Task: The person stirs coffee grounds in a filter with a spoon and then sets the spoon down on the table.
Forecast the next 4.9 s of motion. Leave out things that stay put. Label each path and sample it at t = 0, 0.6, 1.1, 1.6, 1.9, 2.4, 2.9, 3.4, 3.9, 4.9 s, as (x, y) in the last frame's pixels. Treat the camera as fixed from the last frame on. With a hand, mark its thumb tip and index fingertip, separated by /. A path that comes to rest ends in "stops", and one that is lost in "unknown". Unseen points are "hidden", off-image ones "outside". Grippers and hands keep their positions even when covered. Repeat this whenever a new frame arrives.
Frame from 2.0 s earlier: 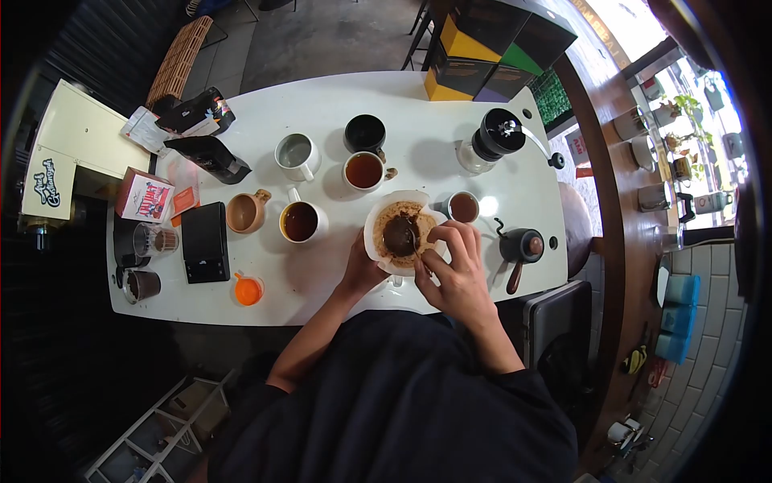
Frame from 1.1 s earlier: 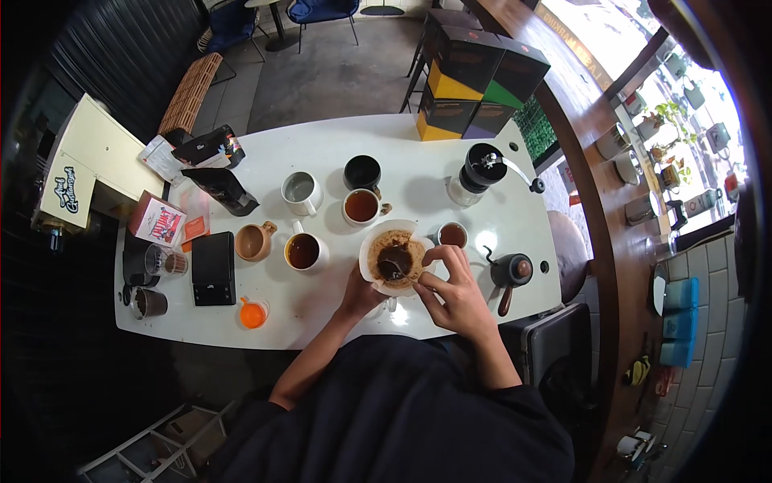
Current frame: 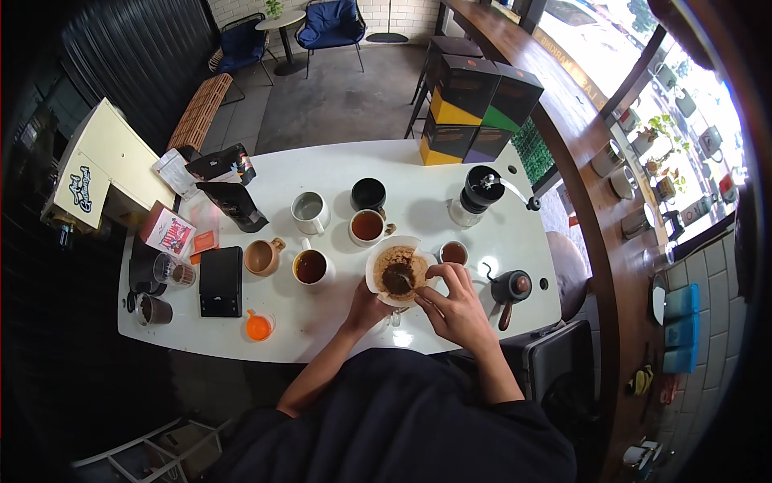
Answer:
metal spoon: (409, 285) (412, 282) (421, 275) (426, 280) (421, 274) (418, 274) (419, 281) stops
right hand: (419, 304)/(419, 294) (427, 290)/(426, 283) (439, 289)/(431, 281) (440, 292)/(437, 284) (439, 289)/(432, 278) (430, 292)/(427, 283) stops

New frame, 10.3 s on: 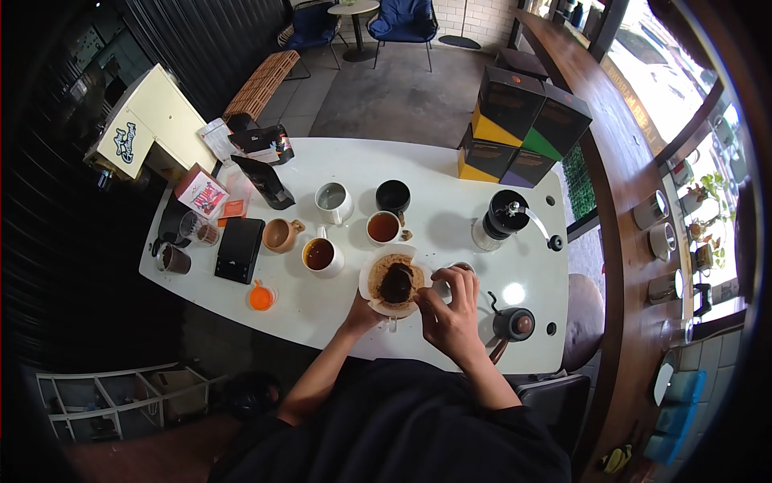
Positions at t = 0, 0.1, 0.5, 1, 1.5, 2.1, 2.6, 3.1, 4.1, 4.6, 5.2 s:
metal spoon: (411, 290) (409, 288) (403, 286) (407, 286) (411, 281) (410, 285) (410, 282) (404, 281) (393, 287) stops
right hand: (419, 300)/(421, 293) (415, 302)/(418, 294) (408, 297)/(410, 291) (411, 296)/(415, 289) (412, 293)/(417, 286) (414, 292)/(419, 287) (412, 291)/(415, 284) (408, 288)/(413, 283) (396, 293)/(402, 289) (399, 290)/(404, 284) (400, 285)/(406, 281)

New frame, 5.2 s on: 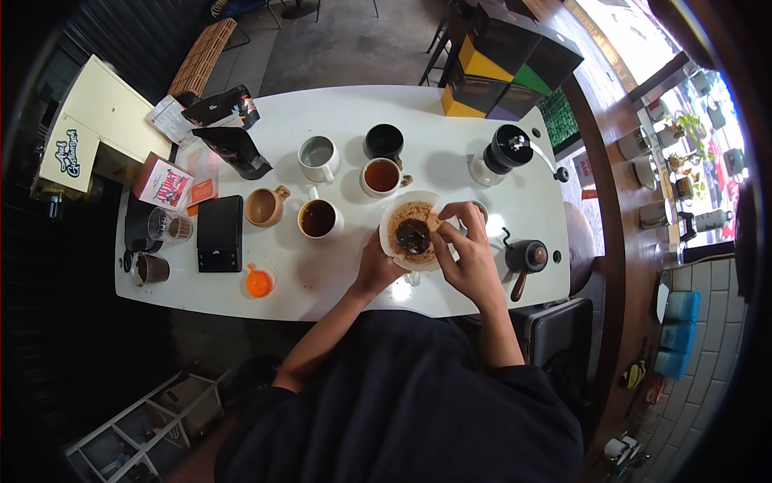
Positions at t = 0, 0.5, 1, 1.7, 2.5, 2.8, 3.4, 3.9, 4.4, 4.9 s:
metal spoon: (427, 234) (429, 234) (433, 234) (439, 236) (448, 235) (433, 240) (429, 242) (429, 244) (435, 241) (435, 238)
right hand: (434, 236)/(440, 231) (436, 236)/(441, 230) (437, 234)/(443, 229) (444, 237)/(449, 233) (456, 236)/(462, 235) (439, 245)/(447, 240) (430, 251)/(434, 243) (436, 252)/(442, 245) stops

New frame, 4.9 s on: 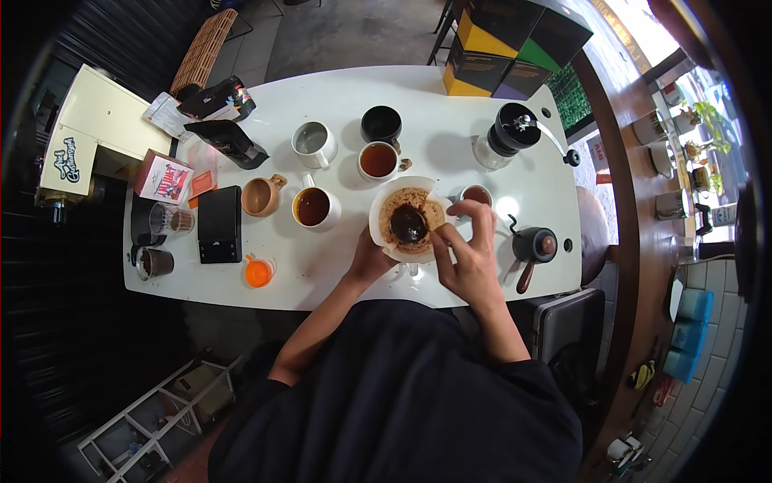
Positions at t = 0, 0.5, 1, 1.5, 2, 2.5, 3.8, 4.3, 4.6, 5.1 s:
metal spoon: (427, 228) (438, 230) (444, 232) (437, 232) (435, 232) (449, 225) (439, 228) (436, 237) (438, 238) (444, 237)
right hand: (431, 239)/(439, 233) (443, 230)/(454, 219) (450, 238)/(464, 231) (440, 242)/(449, 235) (444, 236)/(448, 234) (472, 214)/(464, 220) (443, 241)/(448, 232) (442, 242)/(447, 239) (449, 238)/(451, 244) (455, 240)/(458, 243)

